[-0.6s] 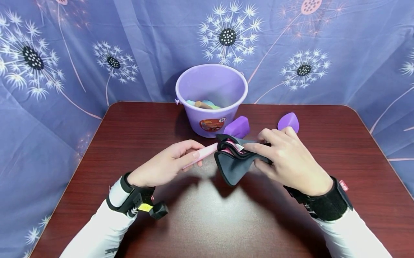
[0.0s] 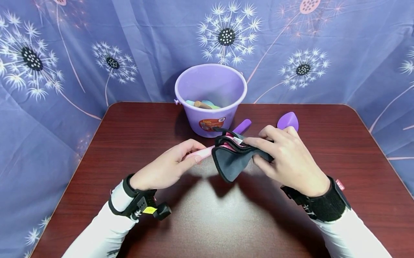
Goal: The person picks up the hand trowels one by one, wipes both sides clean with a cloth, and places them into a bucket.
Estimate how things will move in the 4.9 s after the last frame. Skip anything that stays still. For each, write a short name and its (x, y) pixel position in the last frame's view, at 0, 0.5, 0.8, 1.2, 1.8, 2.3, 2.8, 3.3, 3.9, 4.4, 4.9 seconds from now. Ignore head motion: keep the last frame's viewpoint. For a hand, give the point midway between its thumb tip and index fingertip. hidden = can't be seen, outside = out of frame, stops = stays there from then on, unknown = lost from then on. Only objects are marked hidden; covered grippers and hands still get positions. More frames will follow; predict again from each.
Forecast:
purple square-bladed trowel with pink handle: (213, 150) (218, 146) (217, 146) (216, 147) (215, 148) (218, 148) (219, 150) (214, 150) (214, 145) (214, 143) (209, 142)
folded gray cloth with black trim: (235, 155) (244, 147) (252, 141) (256, 140) (259, 140) (251, 146) (242, 153) (237, 157) (234, 161) (245, 154) (250, 150)
left hand: (207, 155) (204, 154) (204, 153) (201, 154) (198, 154) (200, 156) (204, 158) (205, 156) (200, 152) (196, 152) (190, 150)
right hand: (252, 148) (260, 140) (269, 134) (274, 132) (276, 131) (266, 138) (255, 145) (252, 148) (251, 149) (260, 143) (266, 139)

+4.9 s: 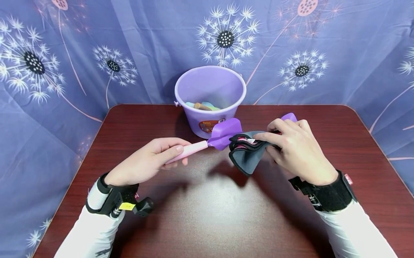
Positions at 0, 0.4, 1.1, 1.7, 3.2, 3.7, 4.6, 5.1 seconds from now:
purple square-bladed trowel with pink handle: (208, 143) (202, 142) (192, 107) (190, 86) (200, 102) stops
folded gray cloth with black trim: (250, 150) (252, 148) (254, 155) (252, 165) (248, 174) (254, 166) (281, 118) (291, 113)
left hand: (190, 151) (182, 148) (176, 116) (179, 87) (196, 101) (202, 86) (233, 119) (258, 141)
right hand: (265, 140) (269, 141) (270, 152) (267, 162) (263, 169) (268, 164) (293, 124) (305, 119)

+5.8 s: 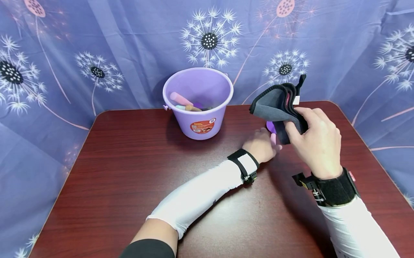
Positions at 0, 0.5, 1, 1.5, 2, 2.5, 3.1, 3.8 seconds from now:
purple pointed trowel with pink handle: (273, 133) (269, 133) (265, 135) (254, 144) (224, 148) (195, 145) (195, 148) (201, 152)
folded gray cloth with black trim: (279, 109) (279, 109) (278, 110) (275, 111) (266, 116) (248, 129) (235, 145) (224, 153)
left hand: (274, 141) (266, 140) (259, 141) (244, 152) (214, 155) (184, 152) (187, 153) (194, 158)
right hand: (294, 113) (294, 114) (294, 114) (291, 116) (282, 121) (268, 130) (250, 140) (240, 145)

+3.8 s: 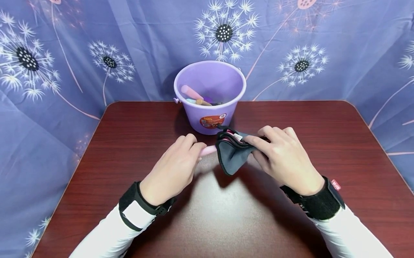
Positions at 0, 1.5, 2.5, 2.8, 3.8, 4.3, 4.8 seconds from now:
purple pointed trowel with pink handle: (215, 148) (216, 144) (216, 140) (215, 145) (213, 145) (211, 142) (213, 139)
folded gray cloth with black trim: (235, 150) (242, 129) (245, 127) (240, 130) (235, 133) (234, 138) (242, 139)
right hand: (252, 143) (261, 131) (265, 130) (260, 133) (250, 140) (251, 142) (261, 137)

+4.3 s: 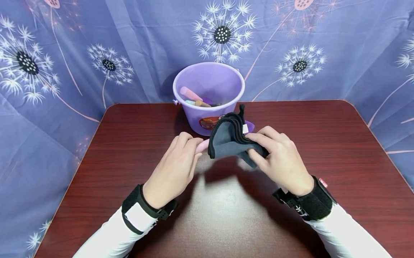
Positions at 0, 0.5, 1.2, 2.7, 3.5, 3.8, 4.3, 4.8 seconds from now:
folded gray cloth with black trim: (233, 139) (241, 139) (246, 146) (229, 149) (232, 141) (234, 140) (243, 136) (246, 140)
right hand: (250, 142) (260, 138) (261, 139) (248, 144) (245, 144) (250, 142) (260, 138) (264, 136)

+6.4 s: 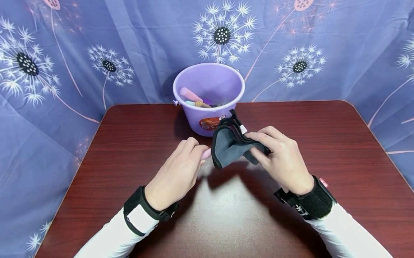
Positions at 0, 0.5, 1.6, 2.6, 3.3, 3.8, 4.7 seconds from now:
purple pointed trowel with pink handle: (212, 151) (208, 151) (215, 144) (214, 147) (220, 153) (222, 153) (215, 149)
folded gray cloth with black trim: (234, 143) (233, 137) (249, 133) (272, 124) (259, 135) (247, 142) (235, 151)
left hand: (210, 155) (208, 152) (202, 153) (202, 156) (199, 162) (203, 163) (205, 159)
right hand: (251, 141) (248, 142) (267, 136) (292, 125) (277, 131) (265, 138) (252, 146)

